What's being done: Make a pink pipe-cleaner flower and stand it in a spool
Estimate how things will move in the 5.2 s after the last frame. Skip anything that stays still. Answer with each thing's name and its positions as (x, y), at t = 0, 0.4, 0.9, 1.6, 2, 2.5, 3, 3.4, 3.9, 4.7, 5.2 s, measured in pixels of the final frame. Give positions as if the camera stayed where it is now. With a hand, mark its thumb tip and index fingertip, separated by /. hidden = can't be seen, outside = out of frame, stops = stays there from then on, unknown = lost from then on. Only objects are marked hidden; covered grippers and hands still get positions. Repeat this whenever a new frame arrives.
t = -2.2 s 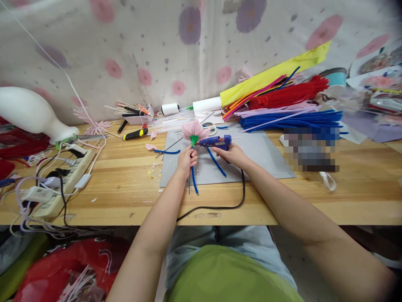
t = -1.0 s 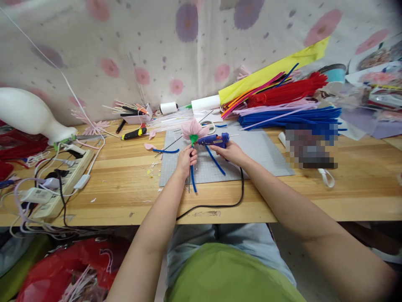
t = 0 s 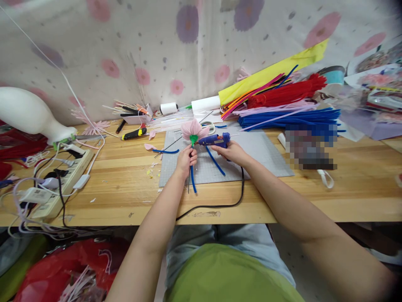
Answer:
pink pipe-cleaner flower: (194, 133) (194, 134) (193, 134) (186, 131) (176, 132) (177, 131) (177, 131) (178, 131) (179, 131) (185, 130) (189, 128)
blue hot glue gun: (217, 140) (216, 142) (216, 142) (238, 131) (238, 135) stops
short blue pipe cleaner: (215, 161) (215, 161) (215, 161) (215, 161) (215, 161) (203, 151) (191, 163) (191, 163) (190, 166) (190, 168) hidden
left hand: (194, 149)/(193, 146) (191, 144)/(193, 147) (186, 140)/(195, 145) (182, 143)/(187, 146) (178, 143)/(181, 142) (177, 142)/(183, 139) (178, 143)/(183, 142) (179, 142)/(184, 140) (186, 141)/(186, 140) (184, 140)/(189, 144) (192, 142)/(195, 146)
right hand: (210, 147)/(218, 154) (209, 149)/(217, 155) (209, 150)/(217, 155) (232, 135)/(239, 136) (227, 134)/(233, 132) (199, 147)/(200, 146) (188, 157)/(189, 157) (187, 157)/(189, 157) (188, 152)/(191, 151) (183, 141)/(193, 136) (187, 139)/(198, 134)

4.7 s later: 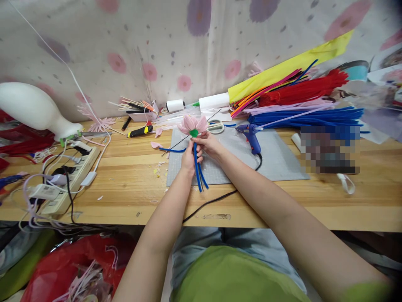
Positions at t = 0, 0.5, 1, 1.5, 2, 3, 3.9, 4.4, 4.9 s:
pink pipe-cleaner flower: (194, 128) (198, 126) (197, 126) (198, 127) (198, 126) (203, 117) (210, 119) (200, 121) (199, 123)
left hand: (193, 139)/(198, 143) (201, 140)/(204, 145) (201, 141)/(204, 146) (201, 142)/(203, 147) (201, 141)/(205, 145) (205, 144)/(211, 147) (208, 146)/(209, 152) (203, 142)/(202, 149) (202, 142)/(203, 148)
right hand: (192, 139)/(201, 135) (196, 137)/(207, 133) (201, 131)/(204, 133) (202, 135)/(205, 143) (195, 137)/(195, 140) (198, 130)/(199, 131) (203, 132)/(203, 132) (202, 136)/(204, 138) (196, 133)/(198, 136)

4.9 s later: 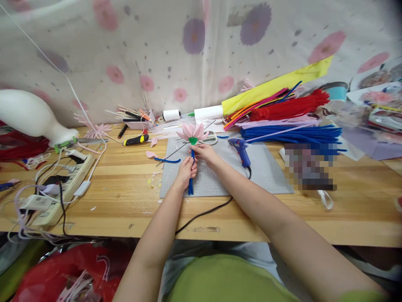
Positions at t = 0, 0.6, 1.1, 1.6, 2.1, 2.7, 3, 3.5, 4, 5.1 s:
pink pipe-cleaner flower: (193, 137) (199, 132) (205, 128) (212, 120) (208, 114) (211, 112) (212, 103) (212, 101) (195, 116) (188, 132)
left hand: (195, 155)/(196, 160) (187, 155)/(188, 159) (202, 148)/(204, 154) (195, 160)/(197, 163) (188, 159)/(188, 163) (195, 160)/(195, 163) (198, 155)/(198, 159) (201, 156)/(201, 158) (195, 127)/(197, 133) (187, 141)/(188, 149)
right hand: (190, 146)/(192, 149) (195, 143)/(195, 144) (200, 139)/(200, 140) (204, 128)/(204, 131) (202, 124)/(201, 125) (205, 122)/(204, 123) (206, 115)/(206, 115) (206, 114)/(206, 115) (191, 127)/(194, 130) (293, 142)/(304, 142)

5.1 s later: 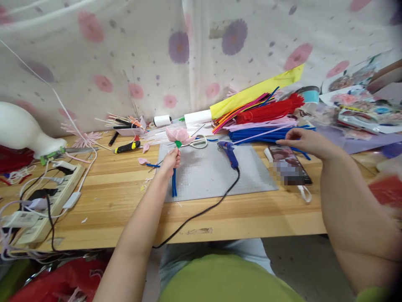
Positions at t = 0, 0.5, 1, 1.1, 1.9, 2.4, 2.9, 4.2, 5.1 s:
pink pipe-cleaner flower: (178, 138) (181, 138) (167, 123) (163, 121) (167, 127) (174, 134) (180, 138) (174, 135) (172, 135)
long pink pipe cleaner: hidden hidden hidden hidden hidden hidden (260, 134) (214, 145) (212, 141)
left hand: (178, 147)/(179, 154) (179, 148)/(179, 156) (168, 135)/(170, 137) (169, 133)/(170, 135) (173, 136)/(174, 138) (178, 143)/(178, 145) (182, 147)/(185, 148) (175, 146)/(179, 150) (170, 143)/(175, 146)
right hand: (274, 143)/(284, 142) (278, 146)/(289, 129) (205, 146)/(204, 142) (188, 149)/(188, 146) (185, 155)/(186, 154) (237, 129)/(237, 129) (230, 130)/(230, 129) (180, 146)/(178, 147) (179, 143)/(178, 144)

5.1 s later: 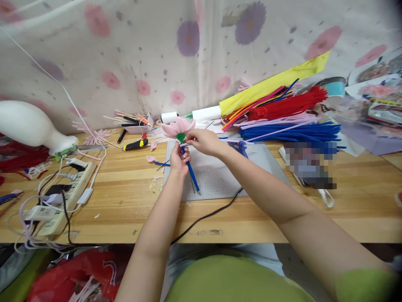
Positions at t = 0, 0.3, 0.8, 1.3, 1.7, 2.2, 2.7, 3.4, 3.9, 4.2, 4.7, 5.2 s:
pink pipe-cleaner flower: (180, 133) (181, 132) (178, 133) (171, 132) (171, 129) (164, 128) (166, 127) (169, 124) (170, 121) (175, 130) (178, 132) (177, 132)
long pink pipe cleaner: (223, 139) (227, 133) (227, 141) (220, 151) (217, 143) (209, 139) (210, 148) (186, 161) (185, 163) (187, 166) (189, 168) (188, 171)
left hand: (178, 141)/(184, 144) (183, 140)/(187, 145) (181, 144)/(183, 144) (177, 144)/(178, 138) (180, 138)/(182, 133) (176, 137)/(174, 136) (176, 134)/(174, 139) (179, 132)/(174, 137) (182, 131)/(173, 131) (187, 139)/(186, 143) (189, 143)/(189, 145) (188, 142)/(188, 144)
right hand: (188, 141)/(186, 142) (189, 141)/(187, 142) (189, 140)/(187, 141) (185, 141)/(185, 141) (180, 144)/(184, 139) (177, 138)/(175, 136) (176, 138)/(178, 138) (182, 139)/(184, 140) (181, 131)/(180, 133) (185, 138)/(185, 140) (188, 141)/(188, 144) (188, 143)/(186, 142)

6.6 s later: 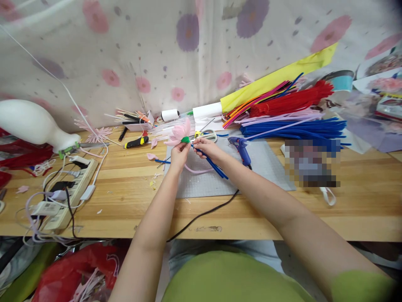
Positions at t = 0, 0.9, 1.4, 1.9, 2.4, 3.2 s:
long pink pipe cleaner: (193, 172) (195, 177) (196, 176) (199, 184) (203, 179) (222, 167)
left hand: (192, 142)/(191, 146) (191, 142)/(190, 146) (187, 144)/(188, 146) (186, 142)/(191, 145) (189, 142)/(189, 145) (184, 140)/(182, 143)

